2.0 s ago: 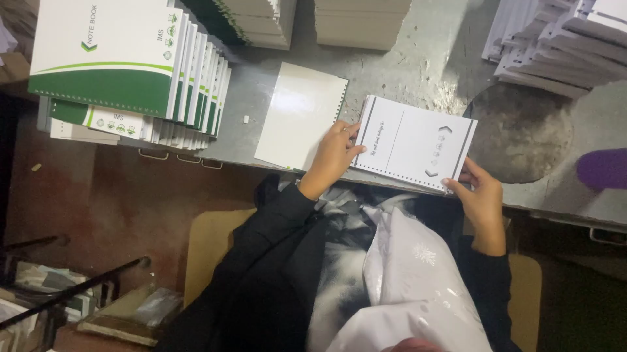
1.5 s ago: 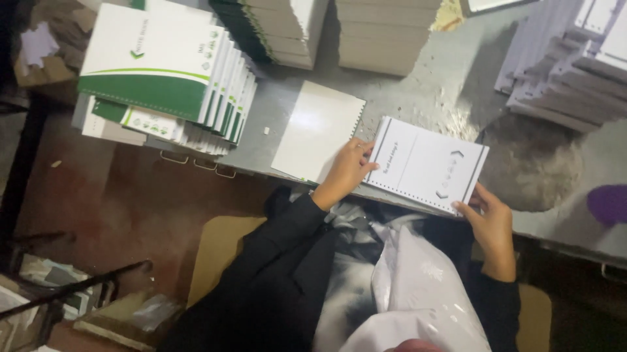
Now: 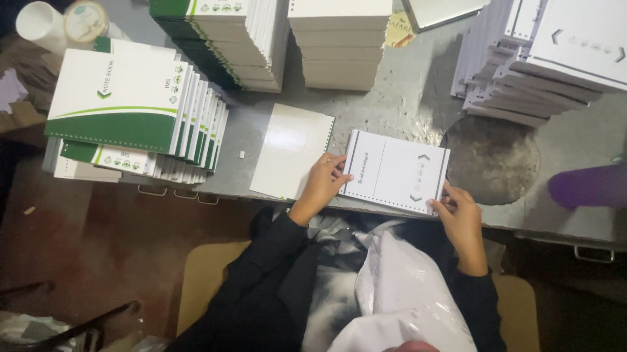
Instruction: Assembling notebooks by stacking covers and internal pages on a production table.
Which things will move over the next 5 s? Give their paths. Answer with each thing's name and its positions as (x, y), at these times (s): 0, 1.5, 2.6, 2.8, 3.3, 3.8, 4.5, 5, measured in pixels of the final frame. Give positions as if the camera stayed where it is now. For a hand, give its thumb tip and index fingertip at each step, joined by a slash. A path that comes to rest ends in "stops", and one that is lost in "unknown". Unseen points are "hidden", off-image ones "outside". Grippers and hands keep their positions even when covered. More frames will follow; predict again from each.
white punched page block: (395, 172) (390, 191) (391, 213) (401, 194) (402, 180) (402, 173) (392, 168) (388, 167)
left hand: (351, 177)/(344, 158) (337, 191)/(337, 181) (353, 223)/(352, 215) (357, 202)/(351, 197) (345, 179)/(344, 156) (347, 170)/(347, 150) (346, 177)/(334, 171) (345, 196)/(335, 171)
right hand: (432, 201)/(446, 184) (454, 222)/(445, 222) (434, 238)/(437, 230) (436, 219)/(440, 209) (445, 182)/(444, 181) (442, 182)/(444, 184) (427, 196)/(431, 190) (430, 196)/(430, 190)

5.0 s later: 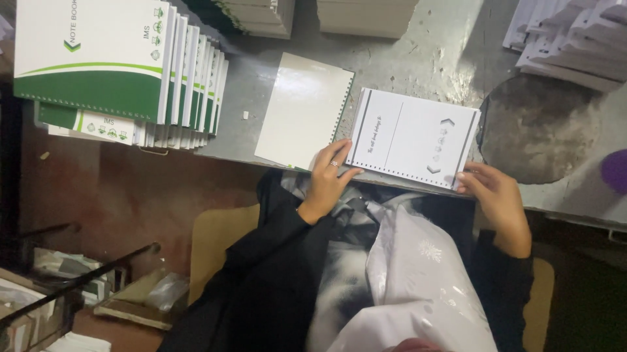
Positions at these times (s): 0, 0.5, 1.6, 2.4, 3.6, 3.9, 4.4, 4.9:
left hand: (361, 169)/(351, 142) (360, 169)/(352, 147) (357, 164)/(352, 143) (358, 164)/(354, 145) (355, 166)/(353, 145) (359, 168)/(354, 146) (359, 166)/(355, 146) (341, 158)/(333, 140)
right hand: (459, 175)/(460, 166) (447, 195)/(465, 170) (449, 188)/(463, 169) (452, 186)/(466, 169) (449, 191)/(466, 175) (449, 191)/(468, 173) (451, 189)/(468, 174) (457, 190)/(484, 165)

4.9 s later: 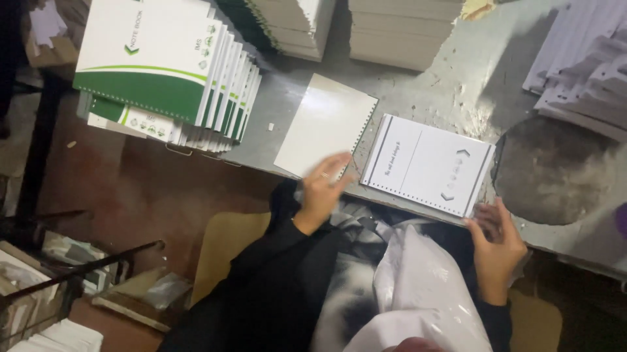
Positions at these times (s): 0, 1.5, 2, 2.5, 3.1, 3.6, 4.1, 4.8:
green and white front cover: (325, 127) (392, 140) (419, 155) (424, 161) (425, 165) stops
left hand: (358, 176)/(352, 158) (335, 165)/(336, 154) (367, 174)/(366, 166) (381, 179)/(376, 168) (380, 188)/(366, 157) (379, 189)/(365, 158) (379, 193)/(365, 160) (381, 199)/(367, 161)
right hand: (467, 220)/(497, 199) (471, 208)/(463, 192) (469, 223)/(469, 217) (470, 221)/(470, 219) (468, 222)/(470, 222) (465, 222)/(470, 223) (464, 220)/(475, 220) (466, 219)/(474, 212)

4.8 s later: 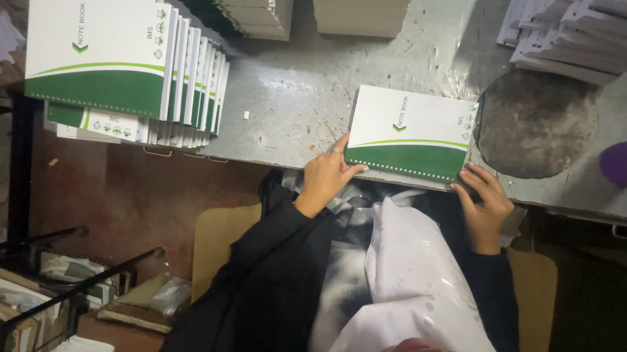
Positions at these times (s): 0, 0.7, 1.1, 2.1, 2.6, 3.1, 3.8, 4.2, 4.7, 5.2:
green and white front cover: (411, 134) (412, 135) (407, 149) (399, 157) (359, 148) (307, 160) (262, 159) (130, 53) (93, 52) (88, 56)
left hand: (367, 172)/(349, 135) (358, 156)/(347, 143) (344, 163)/(343, 147) (369, 181)/(373, 176) (311, 160)/(320, 142) (241, 167)/(256, 162) (185, 160)/(181, 129) (12, 186)/(84, 139) (39, 126)/(76, 137) (40, 125)/(74, 131)
right hand: (453, 181)/(460, 173) (473, 179)/(493, 158) (464, 196)/(490, 178) (432, 205)/(434, 219) (470, 149)/(414, 146) (339, 160)/(324, 137) (280, 171)/(268, 146) (158, 68)/(163, 46) (117, 51)/(126, 47) (90, 34)/(135, 67)

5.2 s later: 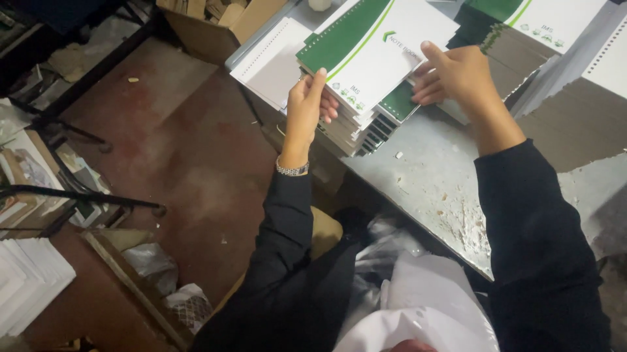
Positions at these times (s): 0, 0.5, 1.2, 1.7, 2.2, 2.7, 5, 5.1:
green and white front cover: (541, 20) (541, 20) (602, 34) (501, 242) (442, 190) (433, 177) stops
plain white back cover: (609, 54) (609, 54) (609, 54) (609, 54) outside (581, 265) outside outside
white punched page block: hidden hidden hidden hidden outside outside (623, 296) (581, 301)
left hand: (324, 72)/(330, 89) (325, 74)/(330, 89) (329, 96)/(341, 105) (488, 247)/(475, 235) (442, 223)/(438, 217) (430, 210)/(423, 214) (507, 214)/(537, 271) (498, 224)/(513, 265)
right hand: (421, 44)/(415, 79) (463, 55)/(448, 81) outside (538, 228)/(534, 220) outside outside/(626, 309) outside outside/(609, 333)

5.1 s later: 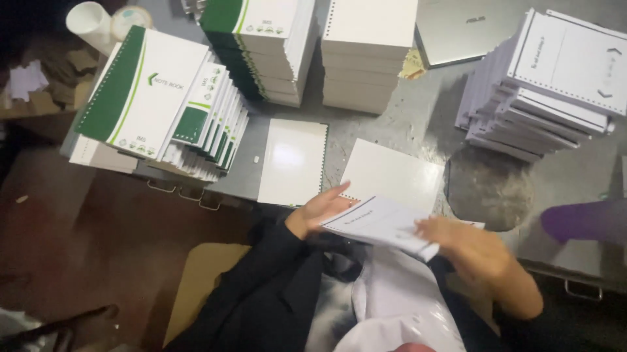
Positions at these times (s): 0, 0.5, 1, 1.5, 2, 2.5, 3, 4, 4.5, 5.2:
white punched page block: (384, 225) (379, 203) (385, 204) (422, 180) (413, 172) (412, 182) (426, 177) (402, 175) (402, 176) (403, 182)
left hand: (348, 182)/(374, 209) (333, 191)/(340, 176) (349, 192)/(343, 170) (371, 171)/(361, 149) (369, 172)/(372, 153) (366, 171)/(373, 159) (374, 172)/(376, 155) (348, 165)/(349, 157) (354, 177)/(353, 156) (355, 178)/(359, 161)
right hand: (446, 247)/(424, 236) (432, 228)/(434, 213) (416, 219)/(419, 204) (448, 199)/(457, 183) (443, 199)/(445, 186) (442, 202)/(439, 195) (452, 202)/(454, 199) (437, 196)/(434, 190) (431, 201)/(433, 186) (424, 196)/(429, 182)

